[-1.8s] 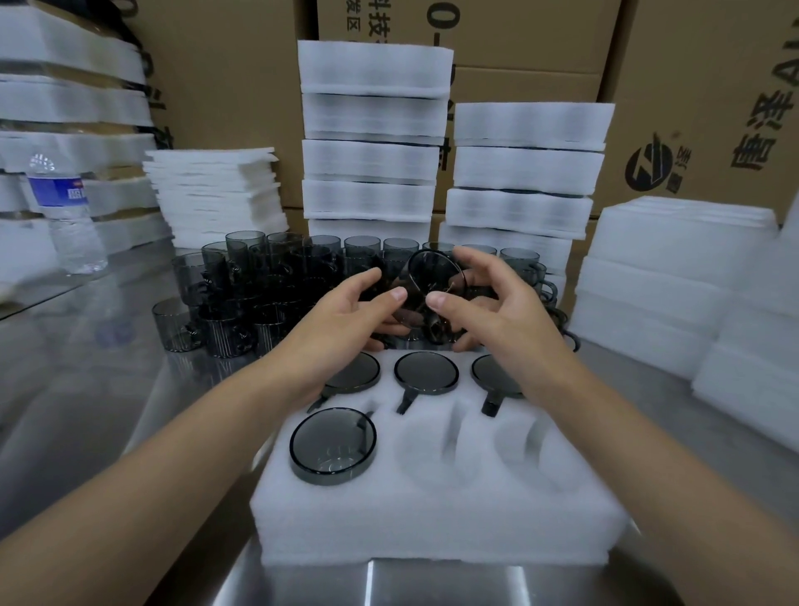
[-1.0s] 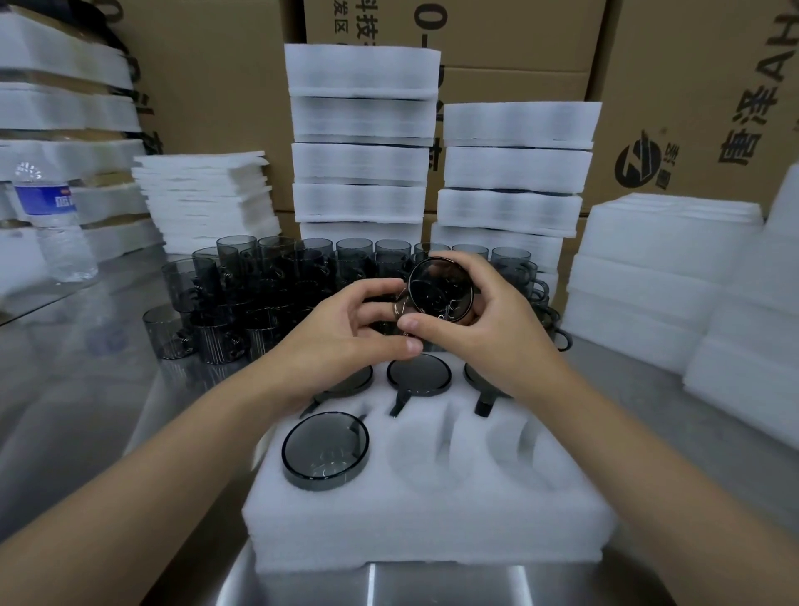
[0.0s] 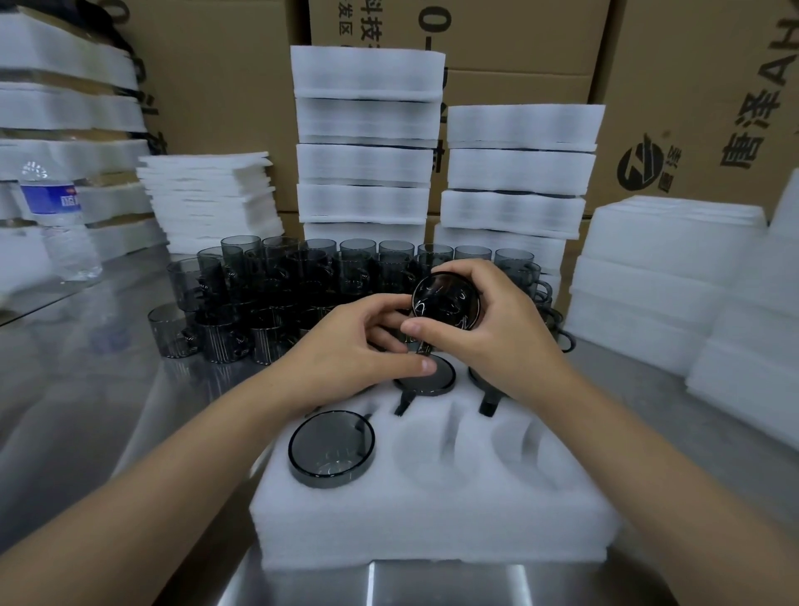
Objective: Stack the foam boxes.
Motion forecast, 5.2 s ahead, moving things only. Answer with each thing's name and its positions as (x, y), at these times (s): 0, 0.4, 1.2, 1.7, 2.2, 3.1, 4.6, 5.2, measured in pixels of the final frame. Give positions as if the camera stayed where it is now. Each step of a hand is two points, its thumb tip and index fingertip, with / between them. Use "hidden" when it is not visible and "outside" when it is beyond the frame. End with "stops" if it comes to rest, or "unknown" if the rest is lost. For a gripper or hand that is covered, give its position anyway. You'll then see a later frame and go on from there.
smoky glass cup: (444, 306) (445, 302) (424, 321) (400, 334) (420, 383) (434, 428) (436, 442) (437, 447)
left hand: (437, 370)/(427, 300) (438, 345)/(422, 291) (381, 273)/(415, 307) (388, 266)/(424, 310) (372, 256)/(429, 335) (384, 269)/(434, 342) (439, 409)/(462, 336) (438, 449)/(469, 346)
right hand: (403, 323)/(428, 273) (417, 297)/(437, 248) (430, 324)/(418, 291) (394, 386)/(379, 271) (414, 432)/(407, 341) (447, 476)/(412, 387) (417, 408)/(441, 389) (420, 464)/(422, 389)

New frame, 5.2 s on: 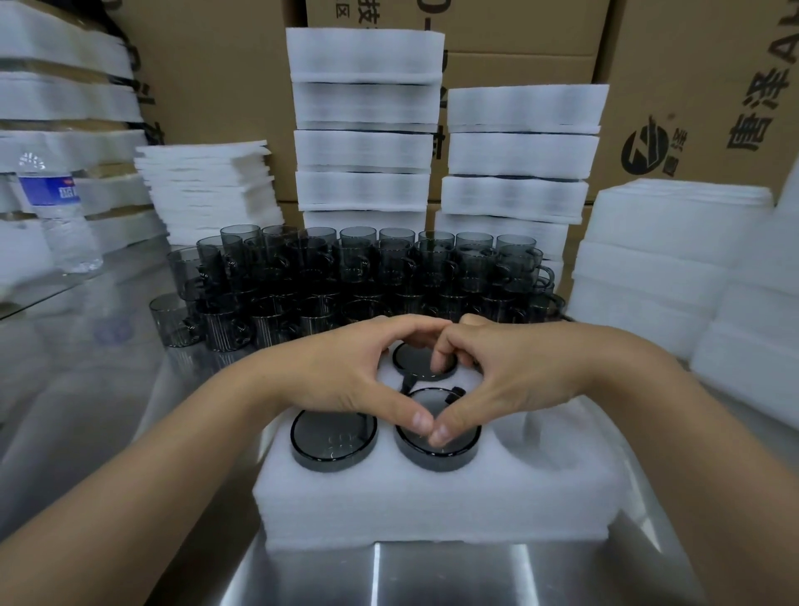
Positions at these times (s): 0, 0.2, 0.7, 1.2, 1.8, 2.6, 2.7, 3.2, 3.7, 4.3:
smoky glass cup: (365, 310) (365, 310) (365, 310) (365, 310) (377, 312) (424, 292) (430, 295) (436, 309) stops
left hand: (439, 430)/(470, 330) (438, 441)/(465, 317) (435, 329)/(446, 303) (372, 313)/(387, 301) (382, 320)/(382, 307) (401, 327)/(410, 310) (407, 327)/(411, 313) (414, 333)/(421, 310) (417, 351)/(426, 256) (416, 349)/(427, 260)
right hand: (421, 446)/(423, 374) (416, 451)/(424, 371) (410, 433)/(435, 382) (414, 420)/(431, 383) (415, 422)/(434, 384) (465, 275)/(459, 319) (465, 275)/(459, 317) (450, 286)/(460, 299) (450, 305)/(456, 288) (446, 300)/(455, 281)

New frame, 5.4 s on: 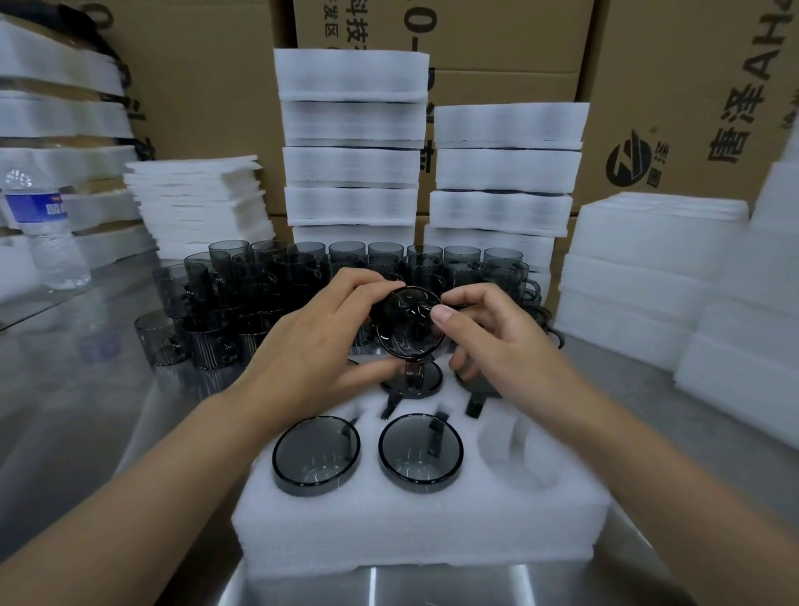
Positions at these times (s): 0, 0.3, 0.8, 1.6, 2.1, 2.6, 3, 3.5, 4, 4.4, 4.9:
smoky glass cup: (409, 324) (413, 320) (416, 322) (445, 328) (454, 319) (420, 350) (470, 352) (523, 427) (529, 433) stops
left hand: (408, 361)/(406, 281) (411, 357)/(405, 273) (396, 333)/(404, 276) (379, 322)/(405, 274) (393, 351)/(410, 308) (370, 342)/(408, 302) (380, 347)/(428, 301) (386, 360)/(427, 300) (387, 360)/(425, 302) (387, 359)/(425, 308) (388, 358)/(424, 311)
right hand: (435, 306)/(434, 297) (434, 314)/(424, 304) (435, 339)/(426, 305) (415, 364)/(432, 293) (413, 351)/(459, 289) (409, 403)/(384, 291) (468, 393)/(453, 321) (552, 472)/(503, 400) (563, 475)/(498, 397) (562, 485)/(502, 405) (559, 495)/(503, 409)

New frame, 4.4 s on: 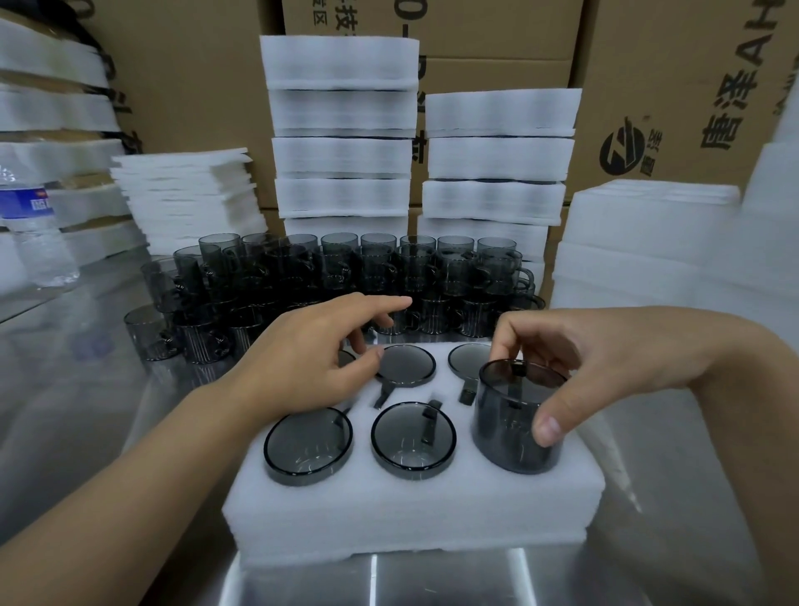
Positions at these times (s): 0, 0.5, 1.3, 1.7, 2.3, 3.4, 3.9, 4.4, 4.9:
smoky glass cup: (519, 416) (516, 420) (516, 421) (514, 438) (514, 450) (513, 454) (518, 459) hidden hidden
left hand: (379, 349)/(417, 296) (380, 348)/(416, 300) (381, 348)/(417, 302) (384, 347)/(410, 315) (382, 345)/(402, 342) (386, 346)/(395, 351) stops
right hand: (553, 467)/(494, 391) (551, 477)/(496, 395) (504, 383)/(486, 401) (424, 341)/(371, 316) (408, 379)/(381, 336) (393, 384)/(388, 327) (392, 393)/(385, 339) (395, 403)/(392, 364) (392, 402)/(397, 374)

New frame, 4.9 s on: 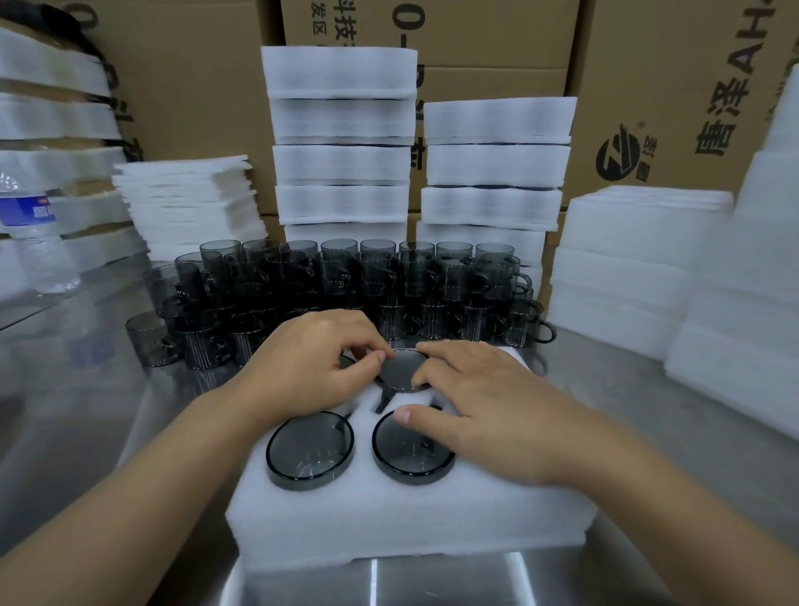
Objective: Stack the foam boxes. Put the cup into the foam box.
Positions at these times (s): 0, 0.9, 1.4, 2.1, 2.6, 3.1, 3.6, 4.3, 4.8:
smoky glass cup: (413, 446) (413, 446) (413, 446) (413, 446) outside hidden hidden hidden hidden
smoky glass cup: hidden (506, 452) (507, 449) (515, 441) outside hidden hidden hidden hidden
white foam box with six slots: (412, 467) (412, 467) (412, 467) (415, 464) outside (537, 47) (496, 71) (491, 54) (491, 54)
white foam box with six slots: (644, 229) (644, 229) (644, 229) (644, 229) (644, 229) (644, 229) (644, 229) (643, 217) (522, 222)
left hand: (382, 352)/(395, 358) (384, 349)/(394, 358) (363, 344)/(378, 349) (348, 552)/(322, 477) (428, 78)/(443, 46) (465, 24)/(476, 26) (427, 80)/(448, 41) (411, 358)/(439, 319) (373, 315)/(394, 286)
right hand: (392, 406)/(397, 379) (419, 366)/(419, 331) (414, 359)/(418, 339) (523, 531)/(528, 479) outside (593, 35)/(618, 13) (569, 84)/(574, 46) (634, 229)/(621, 199) (576, 304)/(539, 255)

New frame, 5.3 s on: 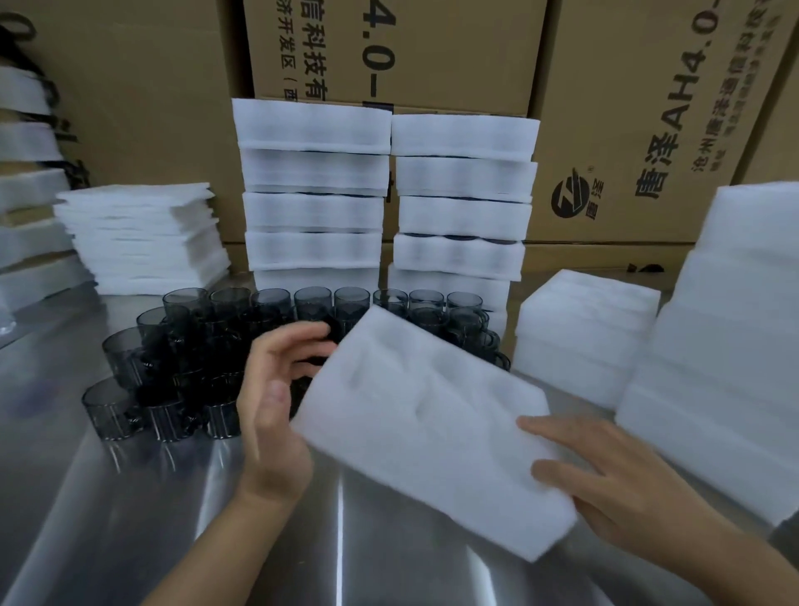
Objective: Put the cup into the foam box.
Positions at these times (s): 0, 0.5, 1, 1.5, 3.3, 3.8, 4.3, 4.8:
white foam box with six slots: (431, 425) (420, 514) (420, 516) (419, 512) hidden (416, 509) (411, 527) (411, 528)
white foam box with six slots: (589, 319) (589, 319) (584, 317) (598, 284) (794, 169) stops
smoky glass cup: (489, 378) (489, 378) (489, 378) (489, 378) (489, 378) (489, 375) (495, 384) (422, 365)
left hand: (279, 358)/(319, 327) (405, 468)/(419, 441) (406, 467)/(415, 447) (405, 466)/(412, 454) unknown
right hand: (565, 454)/(539, 453) (523, 470)/(499, 458) (560, 338)/(556, 285) (558, 342)/(564, 341) unknown

